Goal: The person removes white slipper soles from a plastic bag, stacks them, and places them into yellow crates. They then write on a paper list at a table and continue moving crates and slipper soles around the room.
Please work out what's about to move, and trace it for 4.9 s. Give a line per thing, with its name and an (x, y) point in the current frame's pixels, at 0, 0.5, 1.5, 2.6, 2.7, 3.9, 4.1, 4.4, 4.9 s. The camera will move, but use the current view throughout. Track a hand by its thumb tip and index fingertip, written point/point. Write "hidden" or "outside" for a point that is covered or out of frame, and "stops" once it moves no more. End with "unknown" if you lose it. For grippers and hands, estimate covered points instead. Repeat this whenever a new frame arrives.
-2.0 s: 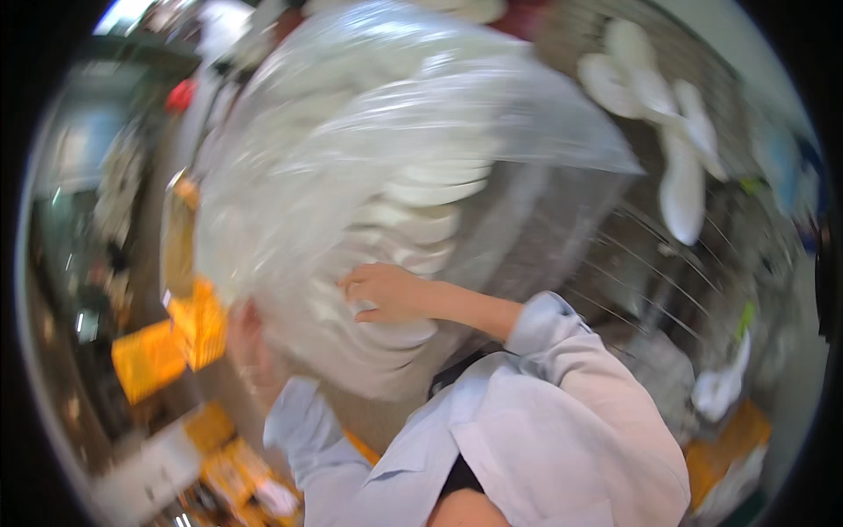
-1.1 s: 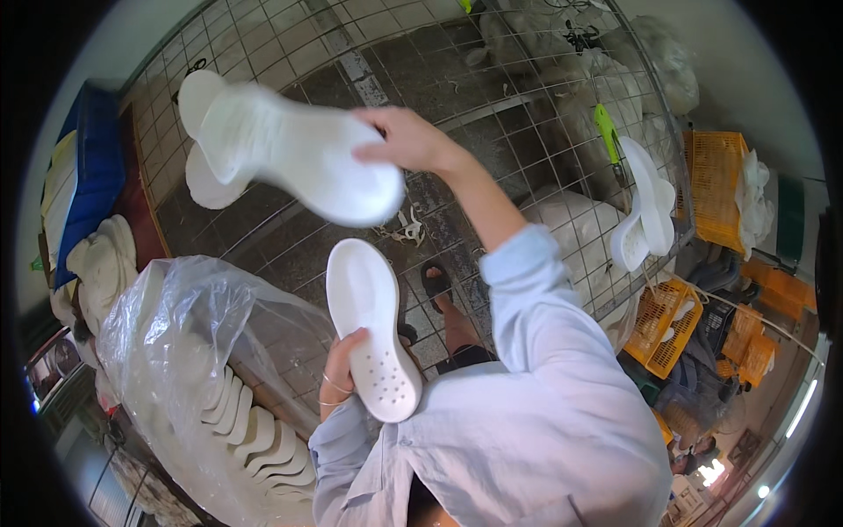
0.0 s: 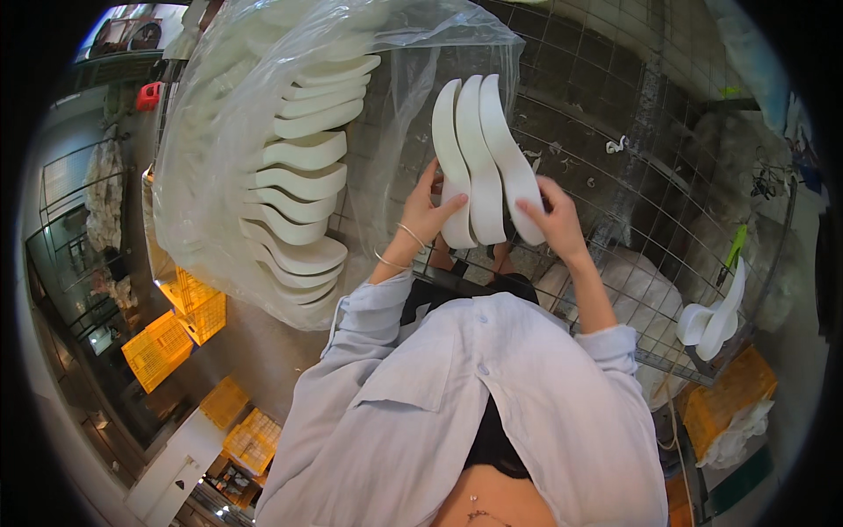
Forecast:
white slipper sole: (452, 161) (451, 166) (437, 137) (440, 142) (439, 141) (445, 145) (445, 145) (446, 143) (434, 134)
white slipper sole: (481, 161) (481, 162) (468, 137) (466, 139) (465, 137) (474, 141) (475, 141) (475, 139) (462, 118)
white slipper sole: (511, 161) (511, 158) (505, 139) (504, 147) (503, 145) (510, 141) (511, 136) (510, 134) (497, 100)
left hand: (465, 200)/(439, 157) (468, 197)/(449, 156) (510, 200)/(455, 157) (514, 201)/(452, 158) (514, 200)/(452, 158) (516, 194)/(457, 158) (517, 197)/(456, 159) (517, 199)/(455, 159) (516, 208)/(470, 164)
right hand: (520, 204)/(521, 182) (518, 140)/(514, 139) (497, 88)/(499, 86) (490, 116)/(487, 90) (489, 116)/(485, 90) (503, 113)/(501, 94) (506, 86)/(509, 79) (504, 88)/(504, 85) (462, 160)/(513, 97)

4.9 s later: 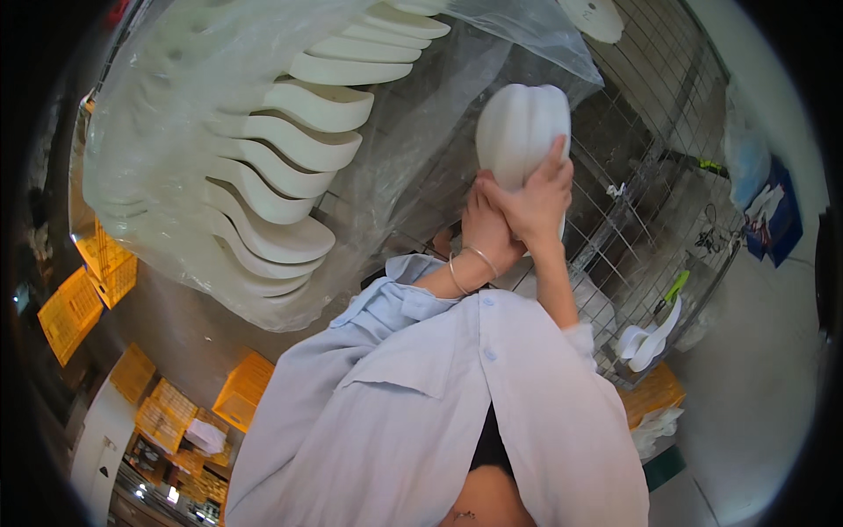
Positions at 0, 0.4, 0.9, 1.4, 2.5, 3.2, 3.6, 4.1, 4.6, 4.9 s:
large clear plastic bag of soles: (290, 138) (290, 138) (290, 138) (290, 138) (221, 49) (491, 129) stops
white slipper sole: (498, 142) (649, 237) (559, 214) (471, 225) (126, 143) hidden hidden hidden hidden hidden
white slipper sole: (531, 138) (618, 224) hidden hidden hidden hidden hidden hidden hidden hidden
white slipper sole: (557, 129) (576, 205) hidden hidden hidden hidden hidden hidden hidden hidden
white slipper sole: (657, 337) (657, 337) (657, 337) (657, 337) (657, 337) (657, 337) (657, 343) (621, 394) (502, 505) (420, 523)
white slipper sole: (632, 343) (632, 343) (632, 343) (632, 343) (632, 343) (632, 343) (632, 343) (567, 378) (443, 475) (379, 481)
left hand: (532, 230)/(498, 174) (411, 226)/(410, 208) (399, 220)/(395, 189) (462, 161)/(428, 136) (181, 116)/(149, 57) (641, 451)/(673, 444) (655, 469)/(672, 460) (628, 401)/(621, 375) (474, 466)/(465, 464) (400, 483)/(387, 477)
right hand: (499, 172)/(569, 130) (642, 238)/(608, 199) (604, 225)/(597, 174) (502, 226)/(534, 153) (198, 94)/(193, 61) (631, 361)/(623, 362) (634, 359)/(628, 347) (576, 426)/(577, 406) (455, 492)/(460, 496) (386, 505)/(386, 507)

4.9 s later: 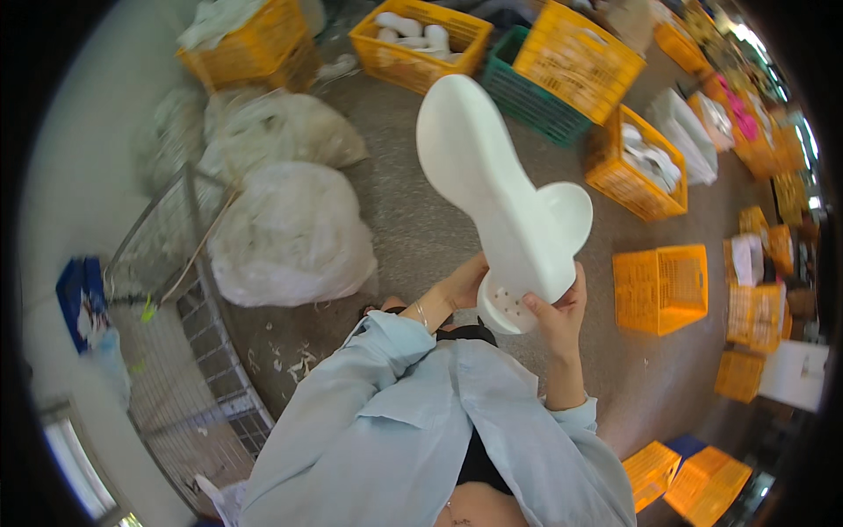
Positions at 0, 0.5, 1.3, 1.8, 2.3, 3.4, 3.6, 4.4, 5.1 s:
white slipper sole: (498, 198) (636, 137) (645, 43) (628, 7) outside outside outside hidden hidden
white slipper sole: (553, 237) (588, 125) (612, 38) (601, 3) outside outside outside hidden hidden
left hand: (499, 252)/(522, 254) (599, 158)/(578, 114) (617, 31)/(603, 33) (607, 5)/(587, 2) outside (589, 37)/(586, 38) (586, 46)/(583, 46) (606, 64)/(603, 60) (598, 79)/(591, 71)
right hand: (527, 296)/(552, 257) (622, 208)/(640, 204) (657, 91)/(656, 83) (632, 55)/(618, 45) (638, 76)/(636, 75) (618, 87)/(615, 88) (613, 88)/(611, 90) (614, 95)/(614, 99) (616, 99)/(615, 103)

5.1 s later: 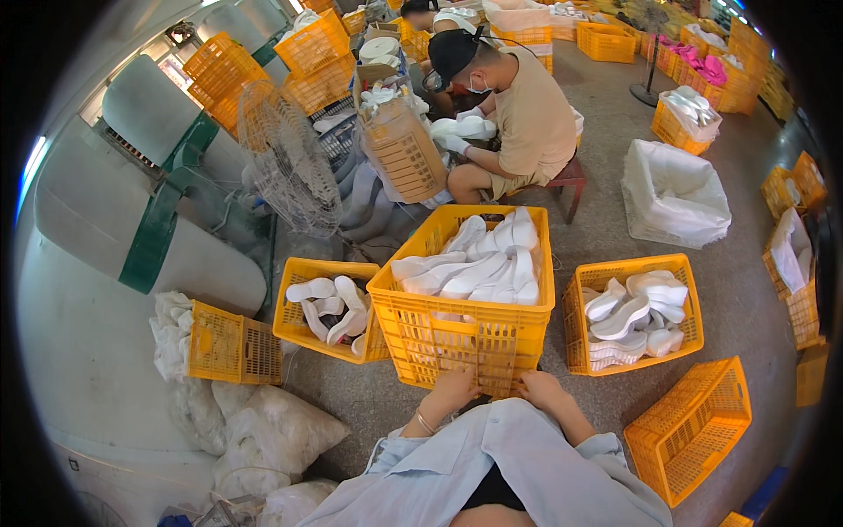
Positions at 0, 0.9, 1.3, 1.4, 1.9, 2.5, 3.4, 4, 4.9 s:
left hand: (479, 390)/(469, 373) (475, 392)/(466, 374) (475, 393)/(468, 372) (476, 392)/(468, 372) (477, 390)/(468, 373) (476, 390)/(467, 374) (476, 321)/(474, 309) (496, 311)/(490, 298) (499, 210)/(488, 216)
right hand: (521, 389)/(525, 385) (520, 392)/(524, 389) (516, 393)/(523, 386) (517, 393)/(523, 386) (519, 392)/(525, 386) (518, 390)/(524, 385) (552, 304)/(551, 300) (568, 290)/(565, 283) (541, 215)/(532, 218)

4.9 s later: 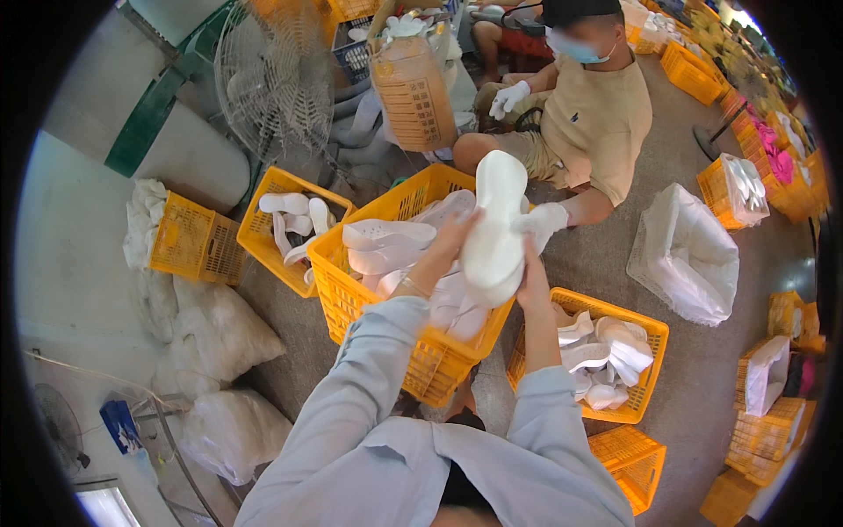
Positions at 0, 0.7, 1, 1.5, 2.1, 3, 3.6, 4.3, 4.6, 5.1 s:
white slipper sole: (501, 244) (263, 524) (235, 517) outside outside hidden hidden hidden hidden hidden
white slipper sole: (497, 221) (237, 484) (221, 502) outside outside outside outside hidden hidden hidden
left hand: (475, 220)/(465, 215) (232, 497)/(237, 478) (230, 516)/(228, 502) outside outside outside outside outside outside outside
right hand: (525, 242)/(516, 237) (230, 458)/(217, 465) (228, 506)/(214, 487) outside/(207, 521) outside outside outside outside outside outside

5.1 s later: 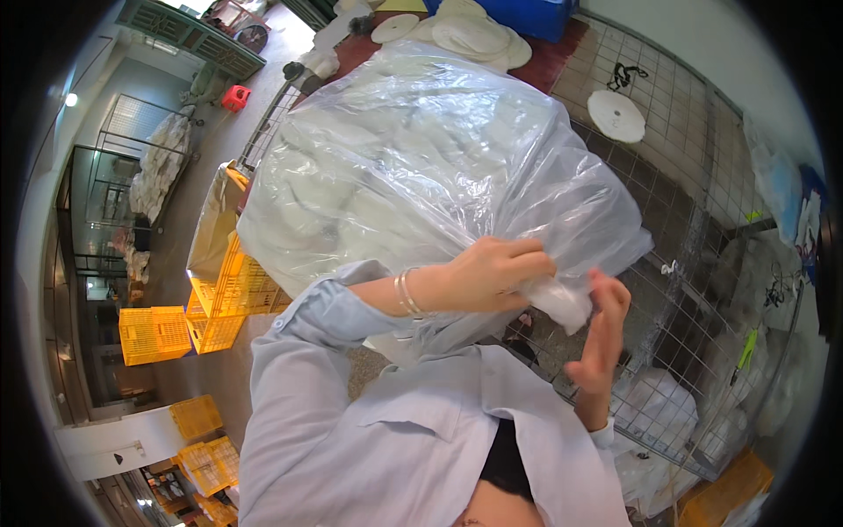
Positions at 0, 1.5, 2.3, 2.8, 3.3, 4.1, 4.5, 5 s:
large clear plastic bag of soles: (421, 191) (397, 188) (393, 186) (383, 178) (376, 169) (382, 183) (391, 171) (404, 155)
left hand: (540, 307)/(562, 274) (483, 243)/(512, 216) (474, 194)/(476, 203) (387, 75)/(392, 87) (410, 169)/(417, 171) (435, 202)/(450, 193) (430, 179)/(447, 179) (439, 209)/(439, 202)
right hand: (577, 319)/(573, 305) (508, 222)/(495, 212) (471, 225)/(471, 215) (369, 248)/(366, 232) (428, 206)/(435, 182) (460, 201)/(457, 192) (439, 202)/(440, 189) (577, 151)/(583, 138)

